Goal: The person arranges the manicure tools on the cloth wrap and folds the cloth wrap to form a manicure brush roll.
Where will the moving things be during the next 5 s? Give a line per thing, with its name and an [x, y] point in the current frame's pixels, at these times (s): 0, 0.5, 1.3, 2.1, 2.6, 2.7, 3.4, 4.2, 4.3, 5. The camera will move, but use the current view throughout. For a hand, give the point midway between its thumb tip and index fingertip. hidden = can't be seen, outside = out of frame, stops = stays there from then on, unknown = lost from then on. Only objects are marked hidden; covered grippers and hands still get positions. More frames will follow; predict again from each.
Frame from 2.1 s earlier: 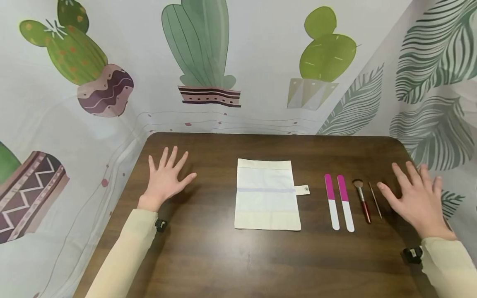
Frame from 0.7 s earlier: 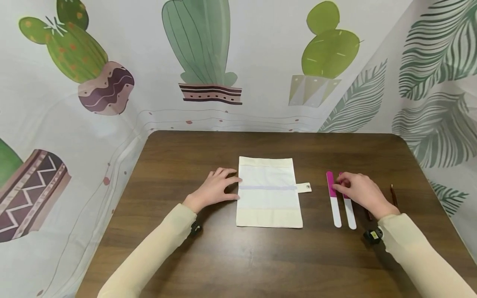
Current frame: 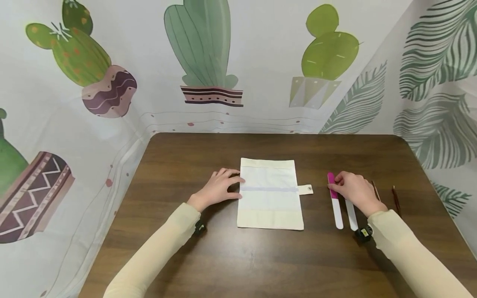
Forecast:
pink and white nail file: [335, 200] [333, 200] [331, 194] [320, 175] [299, 165] [295, 165] [270, 161] [251, 159] [250, 159] [251, 165]
right hand: [335, 185] [333, 185] [334, 178] [321, 156] [301, 149] [297, 147] [273, 144] [256, 143] [255, 144] [254, 151]

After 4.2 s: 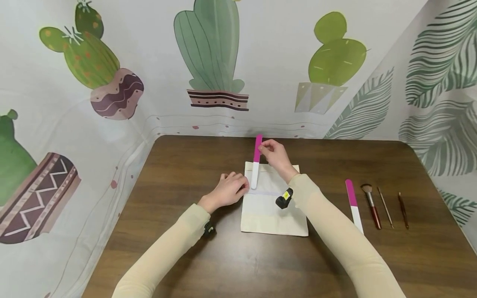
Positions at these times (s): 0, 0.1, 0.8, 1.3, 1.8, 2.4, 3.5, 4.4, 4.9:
pink and white nail file: [256, 162] [255, 162] [255, 169] [254, 175] [254, 182] [252, 190] [252, 199] stops
left hand: [248, 191] [248, 191] [248, 191] [248, 191] [249, 191] [249, 191] [248, 191] [254, 194] [259, 195]
right hand: [261, 147] [260, 147] [259, 154] [257, 153] [255, 160] [254, 171] [254, 179] [259, 177] [283, 175]

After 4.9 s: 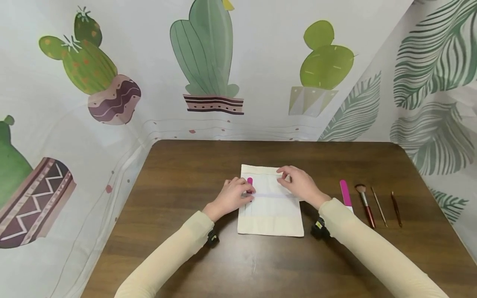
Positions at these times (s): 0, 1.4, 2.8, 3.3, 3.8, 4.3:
pink and white nail file: [349, 206] [349, 208] [347, 206] [344, 203] [340, 203] [337, 199]
right hand: [278, 177] [344, 193] [345, 197] [343, 195] [340, 193] [338, 186]

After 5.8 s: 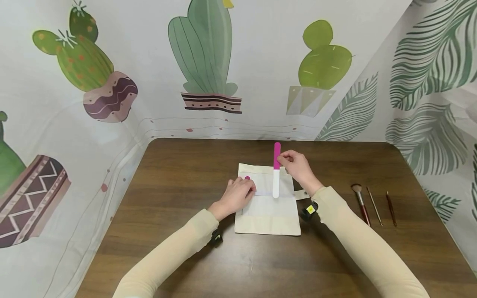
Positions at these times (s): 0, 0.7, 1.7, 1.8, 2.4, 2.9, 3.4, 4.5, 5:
pink and white nail file: [277, 170] [267, 164] [260, 171] [260, 173] [260, 177] [260, 182] [260, 190] [259, 200] [259, 201]
right hand: [280, 158] [271, 153] [264, 161] [264, 162] [264, 158] [263, 163] [262, 171] [261, 182] [261, 182]

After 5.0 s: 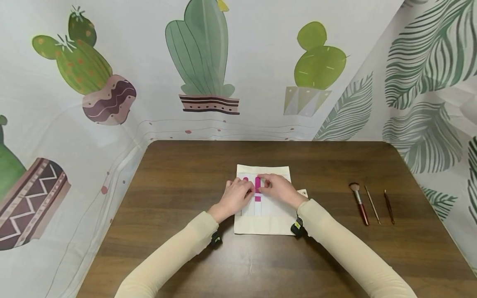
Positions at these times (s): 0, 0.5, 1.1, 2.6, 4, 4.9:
left hand: [255, 194] [255, 195] [259, 194] [263, 199] stops
right hand: [259, 183] [259, 184] [262, 181] [327, 183] [360, 191] [354, 197]

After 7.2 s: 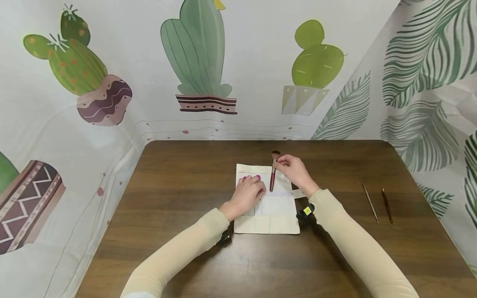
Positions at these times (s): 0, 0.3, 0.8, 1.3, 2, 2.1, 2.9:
red-handled brush: [274, 171] [269, 172] [268, 180] [268, 186] [268, 188] [268, 189] [268, 196]
right hand: [277, 163] [273, 165] [272, 171] [270, 178] [269, 176] [270, 177] [272, 186]

